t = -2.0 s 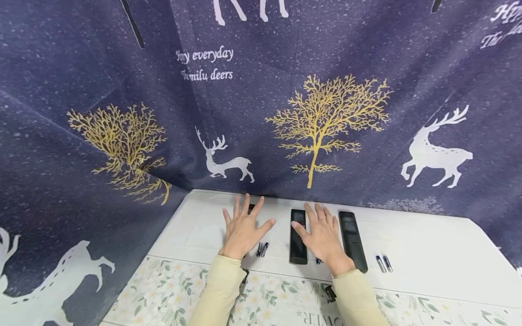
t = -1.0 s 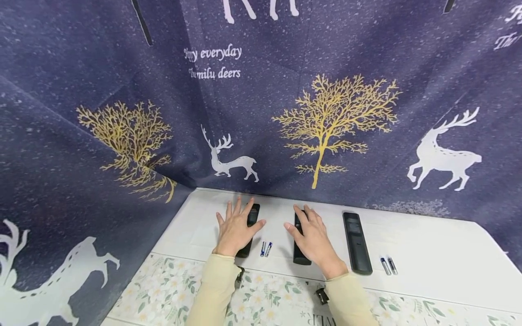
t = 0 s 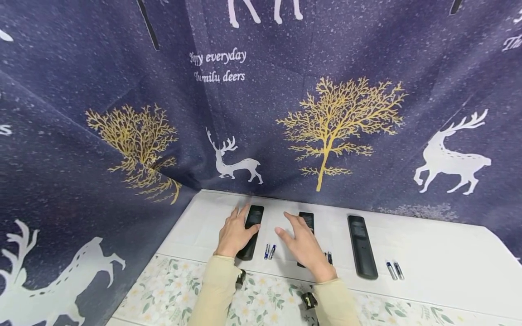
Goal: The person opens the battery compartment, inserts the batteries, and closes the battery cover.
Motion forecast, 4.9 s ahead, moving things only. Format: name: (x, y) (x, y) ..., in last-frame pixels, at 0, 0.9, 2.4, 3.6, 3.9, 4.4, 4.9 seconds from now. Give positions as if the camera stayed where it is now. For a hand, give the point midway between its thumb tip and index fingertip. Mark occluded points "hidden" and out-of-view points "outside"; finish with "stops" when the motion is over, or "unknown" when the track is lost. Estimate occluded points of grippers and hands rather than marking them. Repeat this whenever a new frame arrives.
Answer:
black remote control: (251, 232) (251, 232) (251, 221) (265, 215) (277, 220) (290, 231) (288, 236)
black battery cover: hidden (247, 248) (253, 243) (258, 238) (263, 239) stops
left hand: (252, 215) (247, 220) (247, 214) (247, 200) (251, 200) stops
right hand: (280, 220) (268, 222) (262, 224) (263, 223) (264, 225) (266, 228) (264, 232)

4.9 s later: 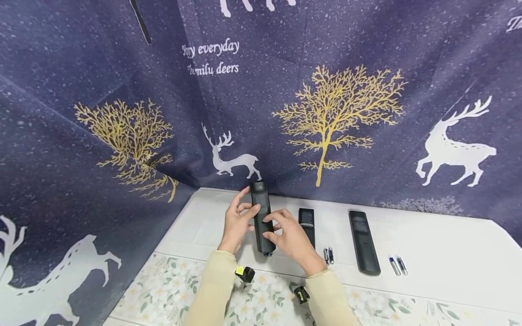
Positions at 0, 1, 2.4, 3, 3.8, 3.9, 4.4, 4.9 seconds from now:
black battery cover: (265, 235) (264, 233) (273, 228) (281, 231) (283, 240) stops
right hand: (263, 229) (261, 228) (271, 222) (281, 225) (282, 234) stops

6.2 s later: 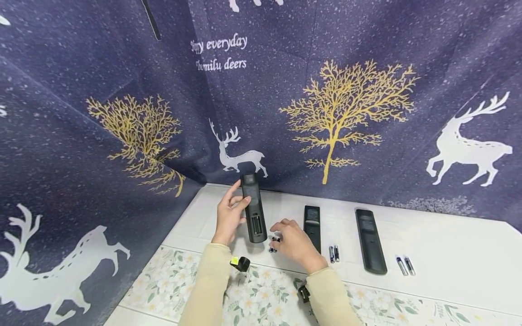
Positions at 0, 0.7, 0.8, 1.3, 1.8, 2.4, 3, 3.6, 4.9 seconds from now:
blue and silver battery: (272, 246) (272, 244) (272, 244) (272, 244) (272, 244) (270, 240) (272, 229) (267, 228) (265, 231)
right hand: (270, 239) (271, 246) (271, 246) (270, 248) (270, 246) (268, 235) (269, 225) (263, 225) (261, 231)

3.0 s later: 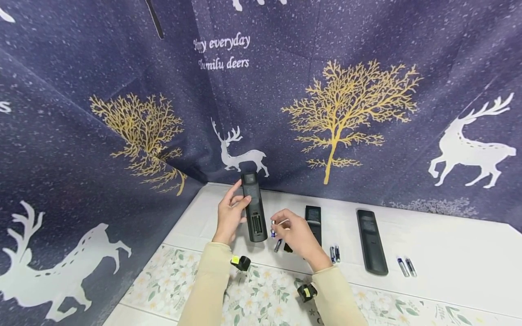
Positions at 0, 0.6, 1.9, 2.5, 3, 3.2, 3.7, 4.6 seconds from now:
right hand: (271, 225) (264, 224) (262, 231) (262, 235) (265, 222) (268, 216) stops

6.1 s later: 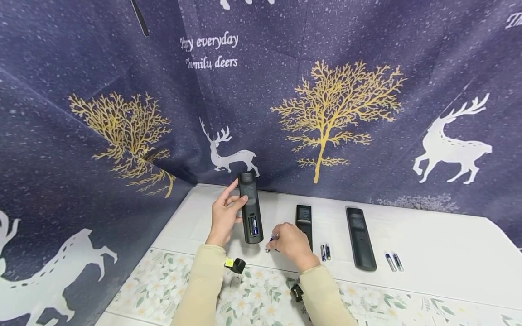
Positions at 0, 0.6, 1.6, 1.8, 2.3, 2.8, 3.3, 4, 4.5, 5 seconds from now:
black remote control: (250, 207) (250, 207) (251, 208) (251, 208) (251, 208) (254, 209) (258, 209) stops
blue and silver battery: (255, 225) (255, 226) (255, 226) (256, 226) (256, 226) (258, 229) (261, 231) stops
blue and silver battery: (270, 244) (269, 242) (272, 224) (272, 221) (263, 223) (256, 226) (257, 228) stops
left hand: (240, 188) (240, 188) (241, 188) (241, 188) (241, 188) (244, 189) (248, 189) (250, 189) stops
right hand: (269, 245) (267, 247) (270, 221) (269, 218) (262, 220) (256, 223) (255, 221) (264, 206) stops

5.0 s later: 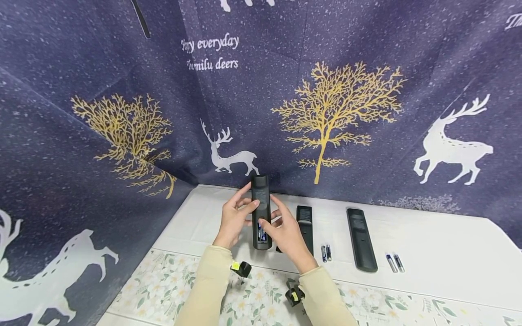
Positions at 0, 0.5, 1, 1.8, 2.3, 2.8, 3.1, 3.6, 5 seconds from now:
black battery cover: (279, 250) (279, 250) (279, 250) (279, 250) (279, 250) (279, 250) (281, 243) (280, 243) (275, 229)
right hand: (265, 208) (265, 209) (266, 209) (265, 211) (271, 211) (277, 229) (278, 236) (279, 240) (273, 222)

